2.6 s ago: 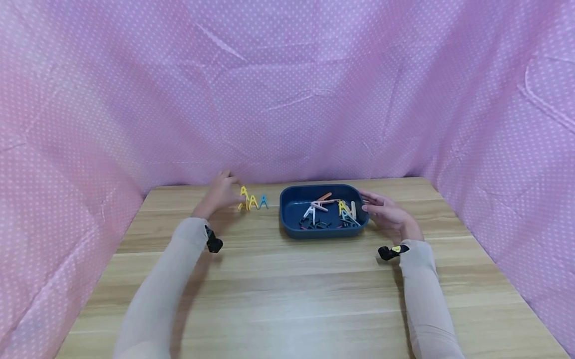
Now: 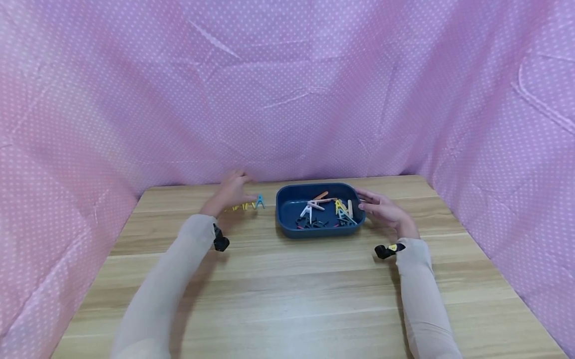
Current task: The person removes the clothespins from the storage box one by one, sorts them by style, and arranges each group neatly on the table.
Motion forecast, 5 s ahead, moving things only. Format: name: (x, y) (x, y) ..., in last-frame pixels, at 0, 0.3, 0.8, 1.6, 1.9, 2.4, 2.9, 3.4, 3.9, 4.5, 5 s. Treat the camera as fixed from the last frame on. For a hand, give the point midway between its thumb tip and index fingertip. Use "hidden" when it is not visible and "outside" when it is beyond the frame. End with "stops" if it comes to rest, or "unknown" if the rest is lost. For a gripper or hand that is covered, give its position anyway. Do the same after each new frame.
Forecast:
left hand: (252, 191) (278, 191) (314, 194) (338, 205) (341, 207) (339, 209) (339, 209) (338, 210) (339, 211) (339, 208) (340, 204)

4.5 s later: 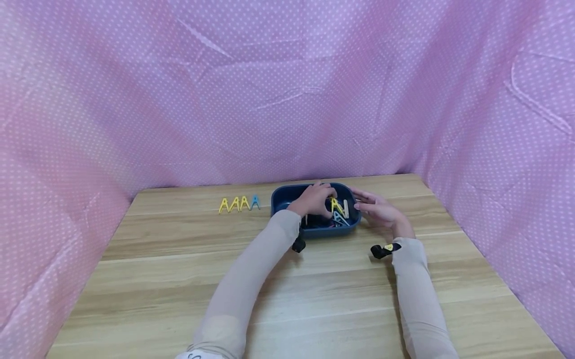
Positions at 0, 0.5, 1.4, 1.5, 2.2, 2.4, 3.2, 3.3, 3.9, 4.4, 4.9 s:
yellow clothespin: (336, 205) (336, 202) (318, 193) (314, 191) (275, 185) (265, 187) (225, 192) (222, 194) (210, 204) stops
left hand: (334, 208) (335, 204) (317, 195) (312, 194) (272, 190) (262, 190) (221, 196) (217, 196) (203, 204) (203, 208) (204, 210)

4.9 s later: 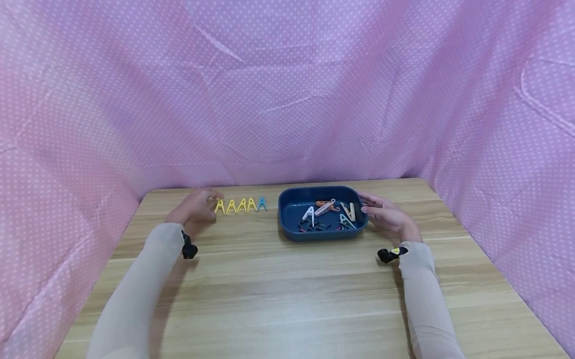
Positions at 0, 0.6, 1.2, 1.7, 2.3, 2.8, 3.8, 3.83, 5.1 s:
left hand: (213, 209) (213, 208) (221, 200) (247, 194) (290, 192) (312, 203) (313, 215) (313, 215) (309, 227)

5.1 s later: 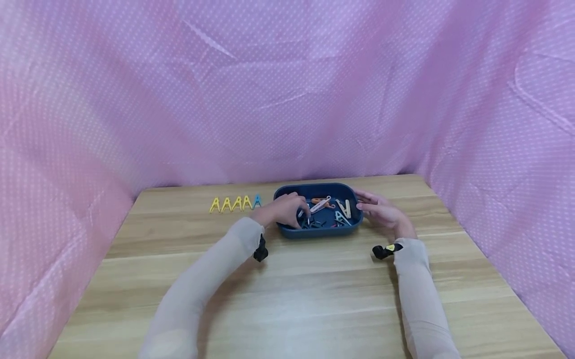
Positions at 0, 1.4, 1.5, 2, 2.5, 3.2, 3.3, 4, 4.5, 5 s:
red clothespin: hidden (299, 221) (300, 221) (300, 218) (300, 215) (288, 199) (282, 197) (237, 192) (206, 197) (203, 202)
left hand: (305, 225) (294, 223) (293, 223) (294, 221) (294, 217) (281, 202) (276, 199) (230, 197) (202, 202) (197, 207)

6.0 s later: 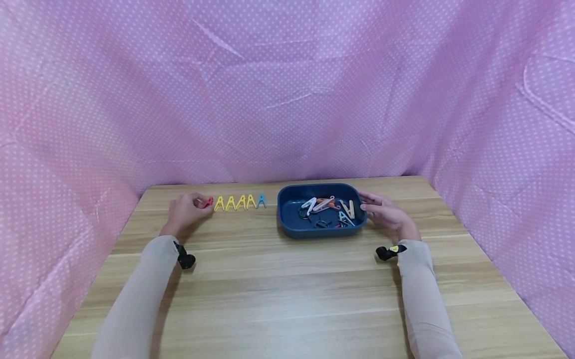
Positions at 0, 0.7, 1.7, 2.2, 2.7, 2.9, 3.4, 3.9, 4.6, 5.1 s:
left hand: (204, 206) (205, 202) (287, 199) (317, 221) (326, 225) (326, 223) (320, 222) (324, 221) (318, 221) (317, 220)

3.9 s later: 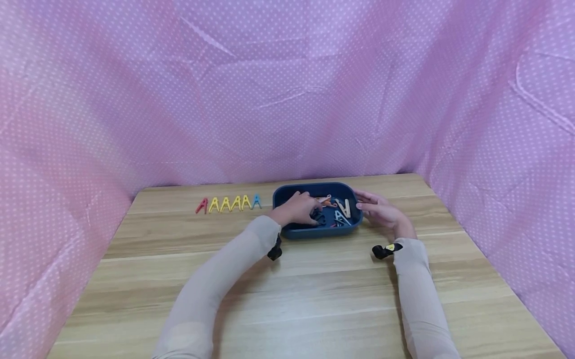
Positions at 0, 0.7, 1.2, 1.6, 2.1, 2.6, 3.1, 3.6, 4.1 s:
dark teal clip: (319, 218) (319, 219) (315, 216) (313, 218) (313, 217) (311, 209) (299, 198) (277, 193) (262, 195)
left hand: (319, 221) (313, 220) (313, 220) (312, 221) (312, 220) (310, 212) (297, 202) (277, 196) (261, 198)

